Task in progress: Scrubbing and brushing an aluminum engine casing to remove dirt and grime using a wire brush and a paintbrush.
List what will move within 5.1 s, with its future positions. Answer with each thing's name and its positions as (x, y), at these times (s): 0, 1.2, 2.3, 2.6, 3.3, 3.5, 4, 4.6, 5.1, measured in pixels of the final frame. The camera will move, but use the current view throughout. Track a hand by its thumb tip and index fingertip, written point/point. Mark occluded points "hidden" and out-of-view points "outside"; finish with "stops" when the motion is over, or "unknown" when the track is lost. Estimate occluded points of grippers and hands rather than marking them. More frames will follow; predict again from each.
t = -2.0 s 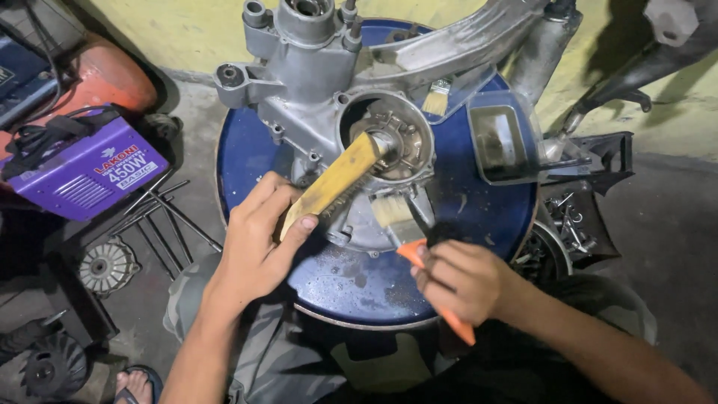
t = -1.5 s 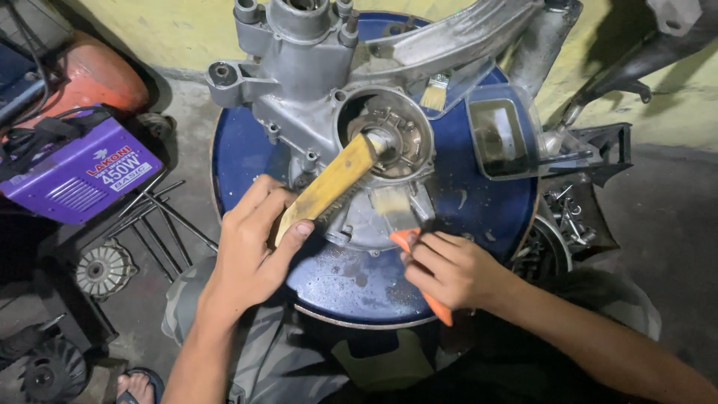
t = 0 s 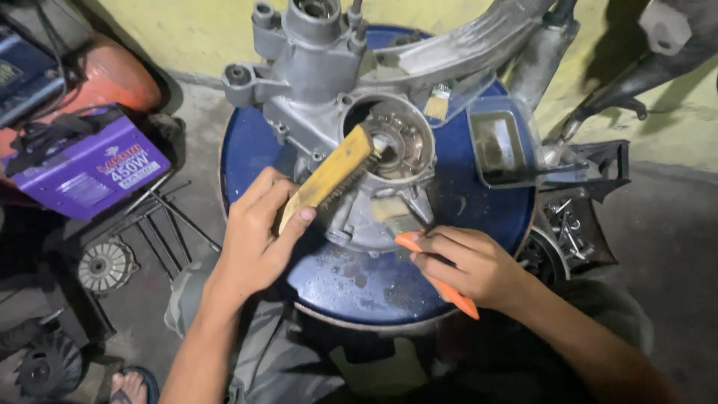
orange-handled paintbrush: (421, 254) (522, 181) (483, 238) (477, 248) (452, 241) (430, 230) (443, 228) (462, 222) (441, 227)
right hand: (422, 256)/(418, 261) (526, 158)/(512, 174) (462, 264)/(478, 248) (458, 278)/(472, 261) (438, 249)/(438, 245) (435, 252)/(423, 242) (445, 237)/(434, 238) (462, 227)/(457, 230) (455, 242)/(435, 233)

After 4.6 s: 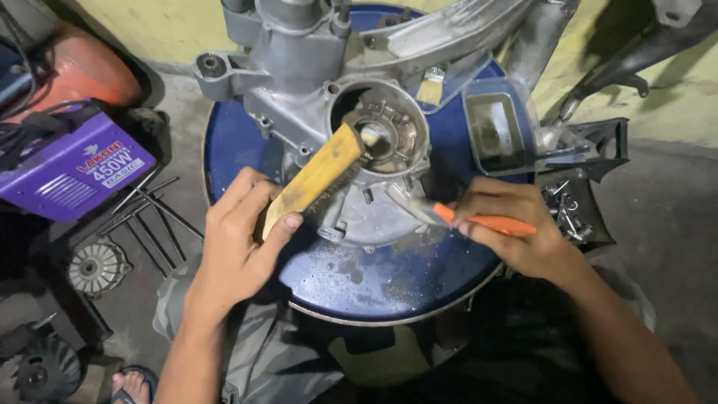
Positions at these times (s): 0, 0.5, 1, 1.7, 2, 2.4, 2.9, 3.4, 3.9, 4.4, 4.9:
wooden-handled brass wire brush: (312, 180) (313, 180) (313, 178) (201, 147) (120, 160) (133, 160) (153, 162) (156, 157) (154, 157) (172, 159) (178, 158)
orange-handled paintbrush: (460, 217) (438, 220) (435, 224) (432, 250) (411, 243) (424, 241) (420, 236) (411, 247) (413, 251) (413, 259) (415, 250)
left hand: (295, 213)/(283, 207) (295, 214)/(284, 208) (296, 212)/(283, 207) (199, 198)/(230, 205) (133, 199)/(183, 193) (142, 195)/(191, 191) (154, 192)/(206, 187) (161, 190)/(210, 186) (155, 194)/(211, 188) (180, 193)/(225, 186) (186, 195)/(227, 187)
right hand: (460, 222)/(454, 225) (452, 236)/(432, 227) (456, 252)/(429, 230) (424, 252)/(415, 259) (409, 268)/(402, 252) (419, 254)/(417, 252) (417, 252)/(416, 251) (406, 263)/(401, 265) (413, 261)/(413, 272) (422, 274)/(422, 284) (418, 269)/(418, 276)

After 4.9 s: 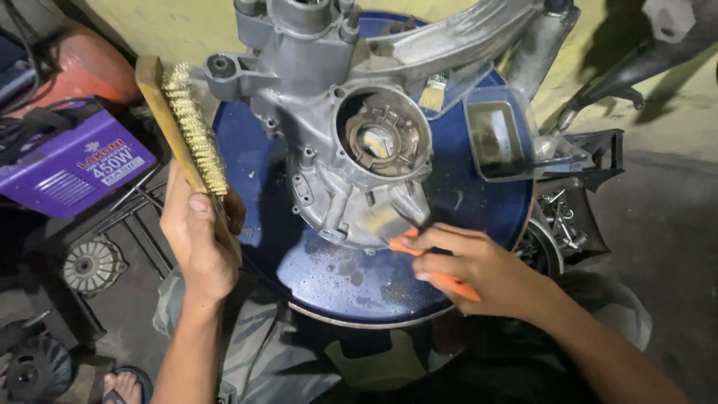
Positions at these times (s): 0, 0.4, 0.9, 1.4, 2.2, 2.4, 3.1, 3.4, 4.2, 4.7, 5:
wooden-handled brass wire brush: (190, 157) (193, 161) (201, 162) (202, 164) (205, 163) (199, 164) (193, 168) stops
orange-handled paintbrush: (418, 252) (416, 253) (426, 243) (432, 242) (412, 247) (405, 246) (398, 255) (402, 254) (399, 246) (401, 257) (402, 254)
left hand: (197, 193)/(235, 187) (198, 195)/(236, 201) (204, 195)/(240, 207) (206, 196)/(241, 208) (207, 198)/(241, 211) (206, 200)/(237, 213) (195, 203)/(230, 212) (192, 202)/(231, 211) (196, 205)/(233, 201) (196, 201)/(236, 206) (199, 202)/(235, 207)
right hand: (421, 271)/(421, 278) (411, 272)/(423, 278) (416, 266)/(434, 272) (418, 262)/(443, 265) (407, 257)/(408, 259) (405, 244)/(392, 240) (397, 263)/(383, 258) (400, 253)/(389, 248) (394, 248)/(378, 243) (396, 259)/(383, 257) (403, 261)/(388, 255)

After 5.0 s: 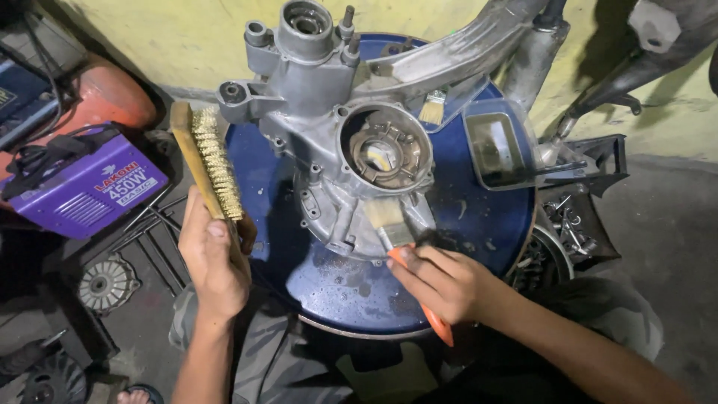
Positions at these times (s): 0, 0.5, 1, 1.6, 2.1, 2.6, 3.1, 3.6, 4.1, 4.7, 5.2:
wooden-handled brass wire brush: (210, 190) (219, 191) (220, 192) (217, 192) (226, 191) (225, 193) (223, 192) (228, 192) (231, 190) stops
orange-handled paintbrush: (407, 265) (414, 256) (409, 259) (427, 258) (453, 248) (462, 238) (464, 245) (475, 229) (495, 257) (511, 265) (492, 270)
left hand: (214, 220)/(247, 223) (224, 221)/(250, 231) (223, 225)/(248, 241) (223, 222)/(252, 236) (228, 222)/(252, 236) (228, 222)/(255, 234) (225, 224)/(253, 236) (231, 222)/(256, 234) stops
right hand: (408, 271)/(393, 266) (405, 251)/(407, 252) (399, 265)/(397, 256) (423, 262)/(412, 254) (445, 247)/(440, 250) (451, 233)/(444, 230) (450, 244)/(448, 237) (462, 232)/(452, 229) (469, 274)/(477, 256) (476, 283)/(490, 275) (458, 300)/(473, 281)

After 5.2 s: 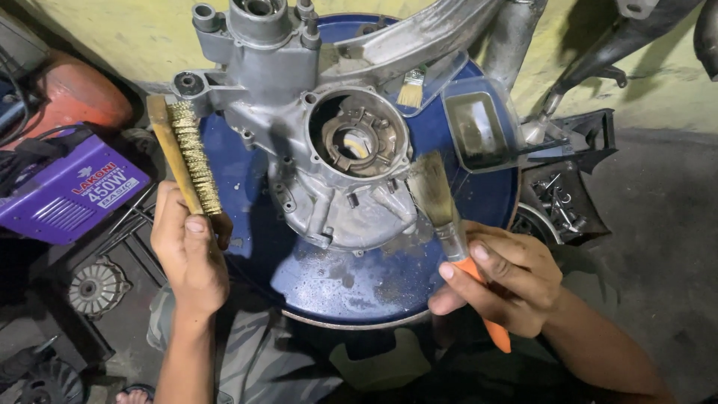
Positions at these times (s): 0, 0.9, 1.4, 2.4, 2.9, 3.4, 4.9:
wooden-handled brass wire brush: (188, 183) (187, 183) (198, 185) (256, 186) (346, 241) (392, 234) (451, 217)
orange-handled paintbrush: (461, 256) (539, 114) (508, 100) (493, 115) stops
left hand: (190, 219)/(221, 233) (188, 218)/(218, 235) (193, 218)/(218, 238) (243, 219)/(264, 230) (326, 230)/(367, 271) (352, 230)/(382, 267) (277, 215)/(285, 244)
right hand: (431, 287)/(444, 268) (535, 108)/(536, 101) (525, 86)/(536, 79) (534, 107)/(535, 101) (410, 199)/(409, 146) (421, 202)/(403, 196) (453, 231)/(420, 216)

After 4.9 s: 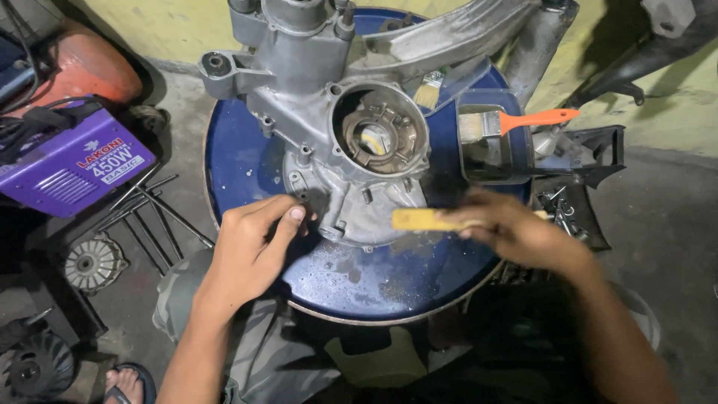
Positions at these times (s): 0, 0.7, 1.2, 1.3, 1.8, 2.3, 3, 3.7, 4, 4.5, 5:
wooden-handled brass wire brush: (466, 220) (459, 228) (445, 231) (453, 238) (429, 226) (442, 229) (449, 224) (449, 223) (465, 232) (468, 234) (445, 229)
left hand: (297, 205)/(301, 234) (310, 214)/(305, 229) (314, 216)/(306, 230) (313, 217)/(302, 231) (322, 220)/(316, 229) (331, 230)/(325, 235) (326, 229)/(321, 235) (327, 224)/(318, 234) (324, 221)/(317, 231) stops
right hand: (466, 234)/(435, 217) (475, 247)/(451, 230) (454, 262)/(433, 232) (464, 267)/(441, 235) (436, 255)/(420, 231) (466, 263)/(446, 239) (466, 258)/(446, 231) (464, 255)/(446, 223) (486, 266)/(470, 231) (488, 275)/(476, 235) (461, 263)/(452, 226)

